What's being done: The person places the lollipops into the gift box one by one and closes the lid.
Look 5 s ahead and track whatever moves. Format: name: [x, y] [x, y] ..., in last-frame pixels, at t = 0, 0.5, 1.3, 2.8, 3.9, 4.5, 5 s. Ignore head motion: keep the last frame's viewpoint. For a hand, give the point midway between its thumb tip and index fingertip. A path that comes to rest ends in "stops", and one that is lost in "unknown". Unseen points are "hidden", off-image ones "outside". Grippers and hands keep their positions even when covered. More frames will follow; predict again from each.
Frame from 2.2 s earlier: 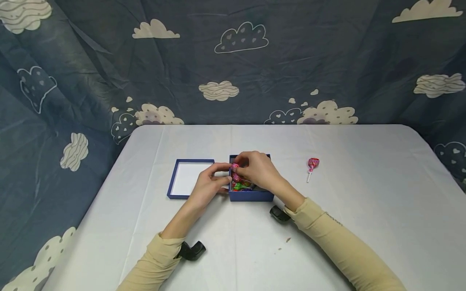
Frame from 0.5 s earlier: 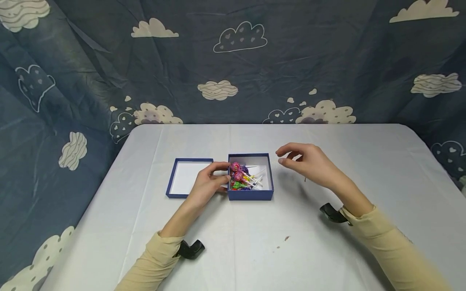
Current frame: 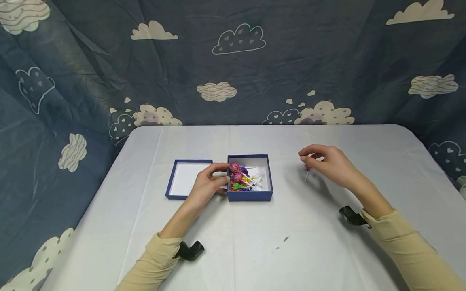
red-pink lollipop: [308, 167] [310, 163] [310, 164] [304, 156] [282, 160] [259, 162] [249, 164]
right hand: [305, 157] [315, 157] [311, 164] [307, 158] [285, 161] [263, 163] [252, 166]

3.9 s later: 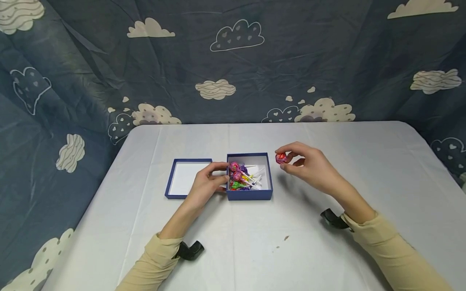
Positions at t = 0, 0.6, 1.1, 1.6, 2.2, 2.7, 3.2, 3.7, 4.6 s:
red-pink lollipop: [281, 158] [258, 161] [248, 163] [243, 165] [244, 167] [244, 167] [245, 168] [249, 168] [256, 170]
right hand: [284, 160] [262, 162] [251, 165] [248, 166] [248, 166] [249, 166] [251, 164] [252, 162] [268, 169]

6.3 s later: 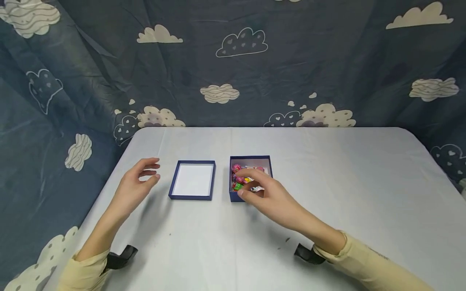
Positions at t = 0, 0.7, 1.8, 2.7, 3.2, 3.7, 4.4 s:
blue gift box lid: [193, 179] [193, 179] [191, 179] [187, 184] [182, 180] [182, 173] [195, 166]
left hand: [168, 167] [167, 175] [179, 178] [174, 180] [169, 178] [168, 173] [179, 168]
right hand: [243, 183] [211, 189] [214, 185] [212, 188] [208, 184] [209, 177] [225, 166]

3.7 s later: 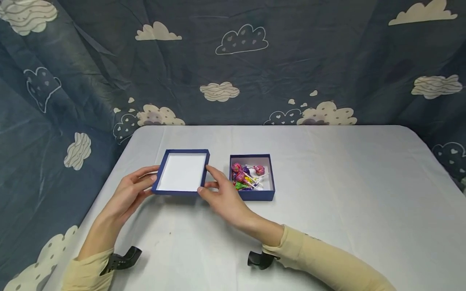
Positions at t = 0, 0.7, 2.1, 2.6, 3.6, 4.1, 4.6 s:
blue gift box lid: [181, 172] [194, 165] [225, 149] [230, 144] [245, 157] [250, 158] [253, 165]
left hand: [167, 172] [179, 168] [210, 156] [215, 148] [228, 154] [233, 156] [237, 163]
right hand: [209, 176] [225, 165] [258, 150] [264, 146] [276, 149] [280, 150] [281, 155]

